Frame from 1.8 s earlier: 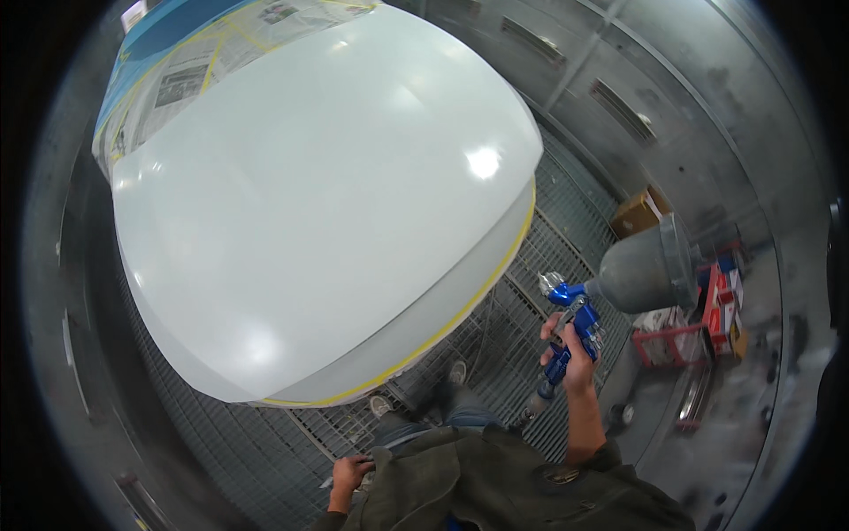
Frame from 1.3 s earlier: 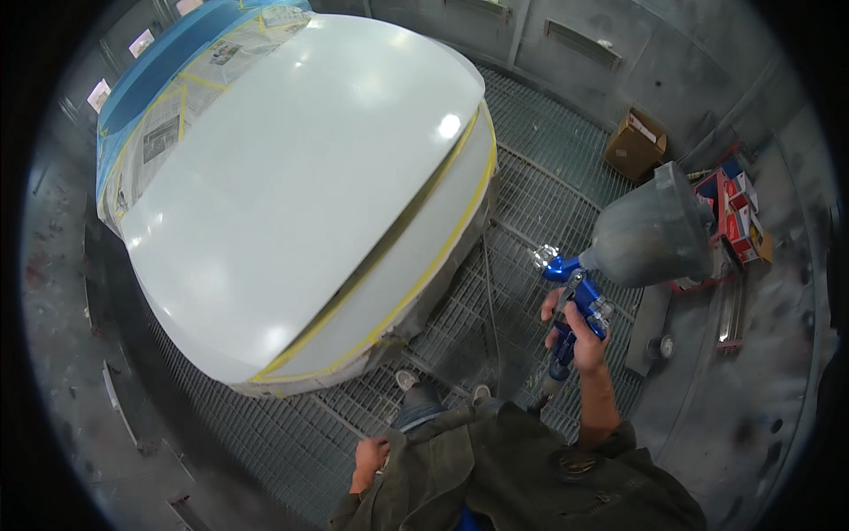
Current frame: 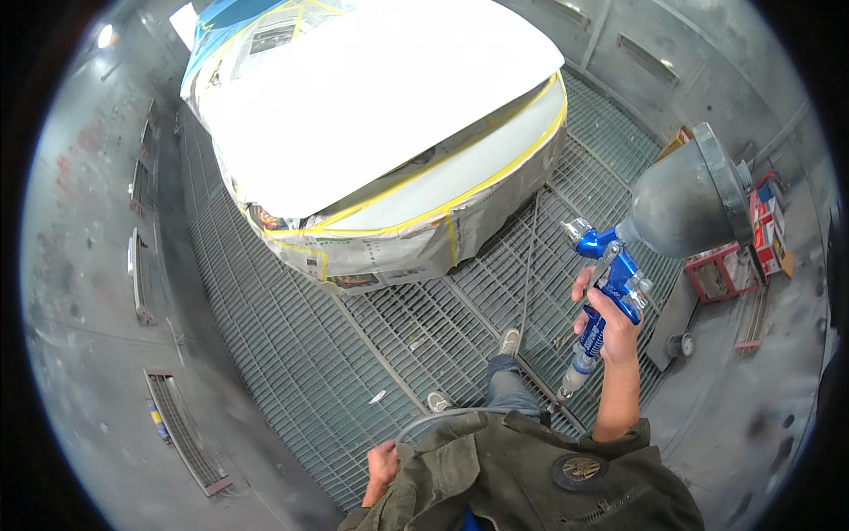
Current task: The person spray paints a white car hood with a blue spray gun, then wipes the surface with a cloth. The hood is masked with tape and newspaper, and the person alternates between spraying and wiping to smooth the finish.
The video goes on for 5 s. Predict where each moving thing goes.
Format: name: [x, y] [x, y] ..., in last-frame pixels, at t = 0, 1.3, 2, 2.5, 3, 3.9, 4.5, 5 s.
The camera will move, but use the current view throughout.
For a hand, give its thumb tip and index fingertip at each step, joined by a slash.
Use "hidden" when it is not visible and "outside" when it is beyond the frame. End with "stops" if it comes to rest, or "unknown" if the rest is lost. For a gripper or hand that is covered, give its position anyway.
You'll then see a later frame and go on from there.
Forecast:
blue spray gun with grey cup: [613, 255] [600, 302] [556, 320] [569, 320] [605, 203] [540, 131] [591, 111] [594, 79]
beige wiping cloth: hidden hidden hidden [412, 469] [428, 451] [413, 320] [418, 303] [441, 342]
grey air hose: [451, 413] [435, 447] [419, 460] [429, 457] [460, 415] [453, 311] [485, 269] [539, 219]
left hand: [399, 445]/[399, 443] [409, 445]/[403, 440] [407, 456]/[402, 451] [418, 454]/[412, 448] [424, 434]/[414, 431] [406, 321]/[402, 315] [404, 284]/[407, 292] [439, 346]/[423, 340]
right hand: [586, 297]/[582, 271] [609, 352]/[577, 311] [566, 352]/[538, 349] [572, 350]/[541, 351] [611, 226]/[587, 244] [546, 152]/[532, 164] [588, 131]/[577, 133] [595, 89]/[588, 95]

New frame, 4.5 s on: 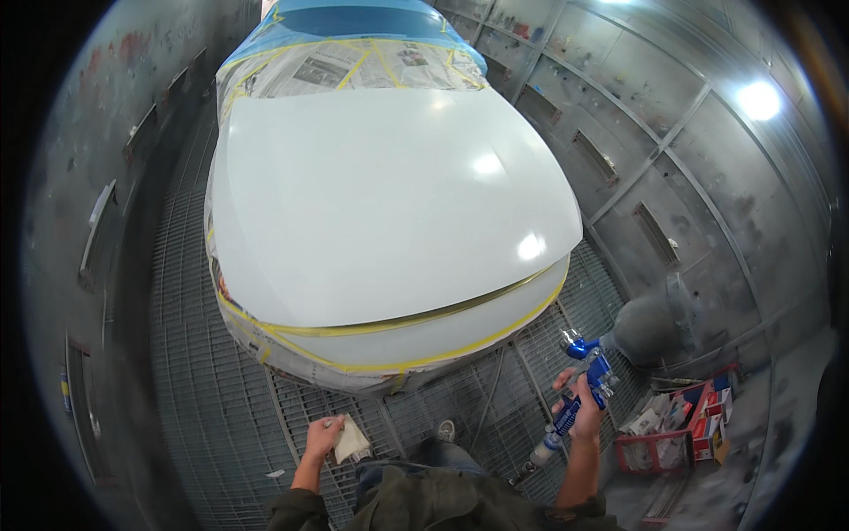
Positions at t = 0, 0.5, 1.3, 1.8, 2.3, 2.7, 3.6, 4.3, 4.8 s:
blue spray gun with grey cup: [593, 354] [608, 299] [597, 310] [601, 311] [600, 316] [605, 319] [599, 318] [603, 320] [584, 333]
beige wiping cloth: [350, 441] [358, 471] [383, 412] [409, 404] [424, 396] [465, 410] [509, 405] [478, 394] [428, 396]
grey air hose: [431, 467] [498, 433] [474, 445] [467, 446] [479, 442] hidden hidden [499, 429] [483, 440]
left hand: [343, 421]/[342, 425] [356, 474]/[341, 463] [369, 420]/[363, 406] [411, 413]/[394, 395] [442, 411]/[420, 390] [470, 426]/[463, 421] [486, 407]/[475, 417] [478, 388]/[465, 376] [408, 396]/[415, 392]
right hand: [581, 375]/[570, 370] [603, 311]/[594, 314] [596, 324]/[581, 324] [600, 327]/[587, 325] [600, 335]/[587, 332] [601, 337]/[589, 335] [601, 335]/[583, 336] [606, 337]/[585, 337] [590, 350]/[570, 351]

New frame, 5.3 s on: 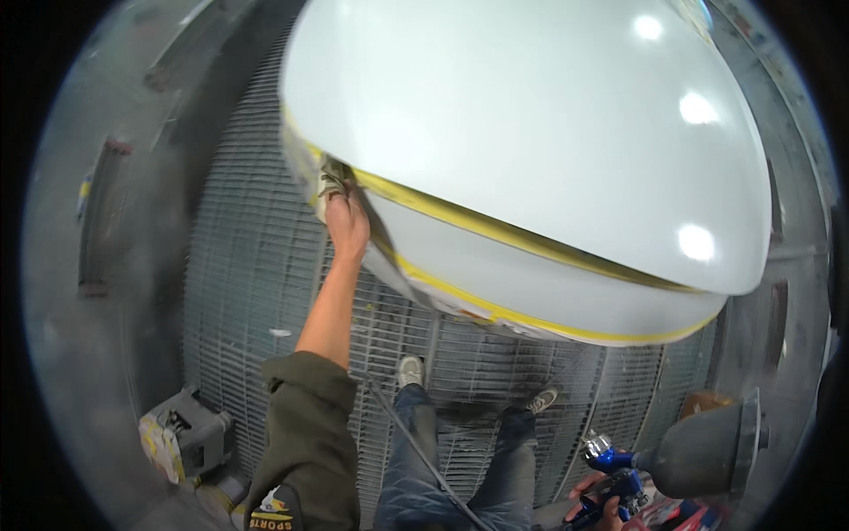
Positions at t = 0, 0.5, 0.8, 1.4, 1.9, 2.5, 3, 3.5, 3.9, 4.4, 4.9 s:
blue spray gun with grey cup: [626, 471] [642, 467] [648, 475] [675, 473] [664, 472] [649, 467] [618, 476] [597, 487] [655, 481] [656, 497] [660, 485]
beige wiping cloth: [333, 183] [570, 306] [674, 309] [726, 282] [625, 341] [523, 336] [480, 307] [354, 271] [636, 353] [719, 319] [701, 343]
grey air hose: [431, 471] [538, 457] [586, 450] [602, 459] [614, 466] [507, 500] [386, 448] [438, 494] [454, 450] [614, 476] [520, 458]
left hand: [346, 196]/[346, 191] [566, 330]/[583, 306] [665, 334]/[678, 320] [720, 296]/[729, 286] [621, 358]/[640, 344] [532, 348]/[549, 326] [497, 319]/[482, 282] [387, 266]/[365, 248] [631, 367]/[661, 347] [713, 333]/[726, 322] [696, 357]/[711, 341]
right hand: [609, 500]/[592, 478] [640, 480]/[618, 474] [644, 484]/[629, 478] [674, 478]/[660, 476] [663, 482]/[643, 474] [639, 487]/[613, 480] [598, 500]/[570, 487] [577, 512]/[554, 494] [636, 504]/[614, 489] [649, 505]/[641, 496] [643, 505]/[632, 495]

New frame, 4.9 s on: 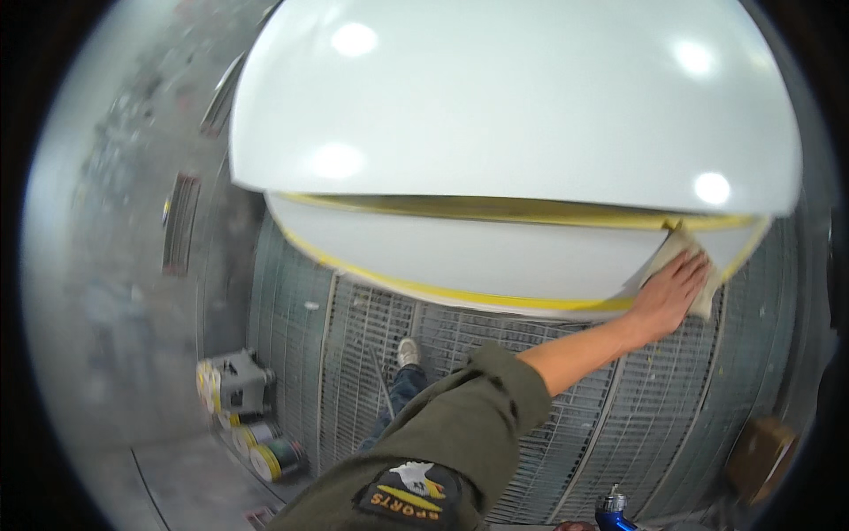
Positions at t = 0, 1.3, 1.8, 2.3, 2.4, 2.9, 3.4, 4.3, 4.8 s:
blue spray gun with grey cup: [620, 523] [163, 260] [117, 197] [113, 187] [115, 214] [117, 189] [146, 119] [153, 92] [151, 109]
beige wiping cloth: [682, 269] [178, 295] [142, 255] [150, 203] [153, 185] [169, 130] [211, 79] outside [268, 11]
grey air hose: [386, 392] [192, 374] [132, 293] [142, 224] [152, 214] [153, 175] [164, 123] [186, 101] [195, 80]
left hand: [679, 295]/[699, 265] [171, 301]/[179, 287] [133, 254]/[145, 247] [141, 201]/[151, 194] [145, 181]/[155, 176] [164, 123]/[172, 120] [205, 72]/[217, 72] outside [265, 21]/[272, 7]
right hand: outside/[566, 526] [167, 278]/[179, 274] [118, 211]/[128, 208] [118, 194]/[127, 187] [121, 211]/[129, 203] [125, 184]/[129, 181] [149, 123]/[153, 126] [157, 94]/[168, 95] [154, 104]/[166, 108]

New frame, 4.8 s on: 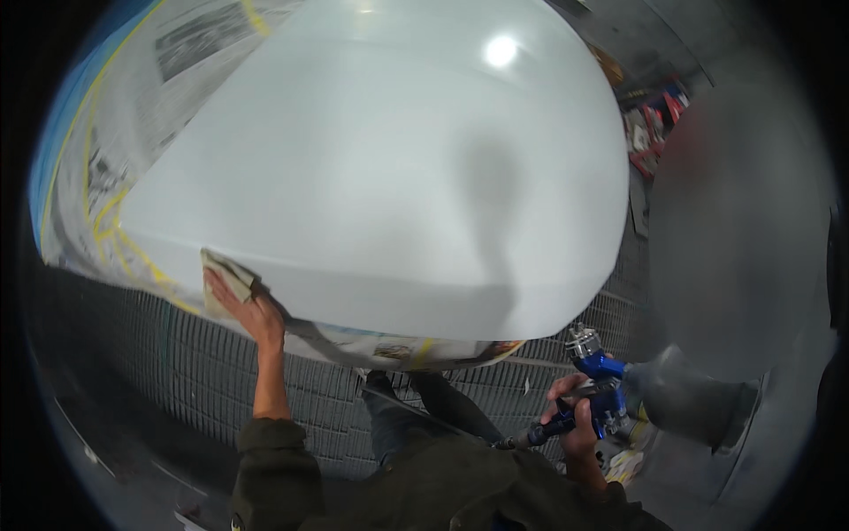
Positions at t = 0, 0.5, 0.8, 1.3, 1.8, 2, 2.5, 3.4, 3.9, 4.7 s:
blue spray gun with grey cup: [608, 380] [602, 392] [596, 398] [585, 402] [594, 389] [581, 362] [568, 359] [545, 321] [544, 320] [534, 366]
beige wiping cloth: [229, 280] [436, 326] [487, 284] [416, 291] [453, 255] [215, 216] [483, 250] [410, 216] [254, 121] [385, 94]
grey air hose: [431, 418] [462, 394] [466, 394] [471, 387] [426, 391] [409, 382] hidden hidden hidden hidden
left hand: [261, 290]/[223, 271] [436, 345]/[462, 325] [486, 306]/[503, 294] [415, 311]/[446, 297] [452, 282]/[470, 256] [233, 236]/[232, 205] [496, 274]/[504, 251] [405, 229]/[416, 197] [273, 132]/[269, 107] [399, 120]/[413, 100]
right hand: [586, 401]/[573, 374] [585, 400]/[566, 389] [581, 405]/[562, 394] [575, 409]/[556, 396] [578, 396]/[559, 383] [561, 374]/[542, 360] [540, 374]/[537, 349] [514, 345]/[497, 325] [509, 349]/[503, 323] [504, 368]/[542, 353]

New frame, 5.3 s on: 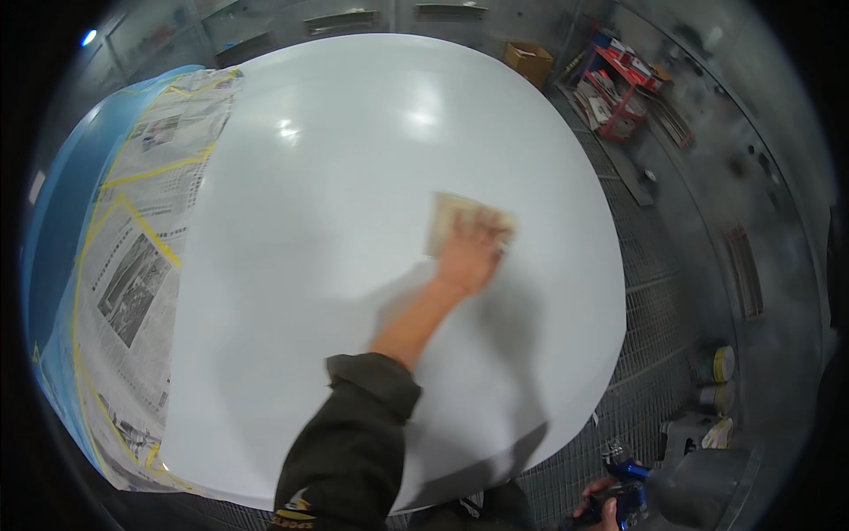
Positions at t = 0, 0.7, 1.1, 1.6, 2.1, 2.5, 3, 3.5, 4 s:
blue spray gun with grey cup: [633, 483] [653, 447] [649, 436] [643, 421] [636, 407] [638, 408] [655, 427] [657, 455] [666, 458]
beige wiping cloth: [471, 228] [312, 181] [222, 202] [287, 143] [331, 159] [253, 208] [192, 277] [430, 304] [276, 350]
left hand: [501, 263]/[506, 243] [335, 188]/[326, 176] [244, 192]/[237, 184] [308, 138]/[299, 127] [340, 175]/[347, 159] [274, 203]/[265, 191] [222, 256]/[212, 247] [447, 325]/[443, 303] [302, 349]/[287, 323]
right hand: [603, 497]/[597, 479] [619, 475]/[609, 462] [622, 477]/[613, 465] [626, 454]/[619, 446] [616, 436]/[607, 429] [618, 435]/[608, 428] [635, 461]/[624, 449] [636, 479]/[629, 455] [653, 486]/[633, 465]

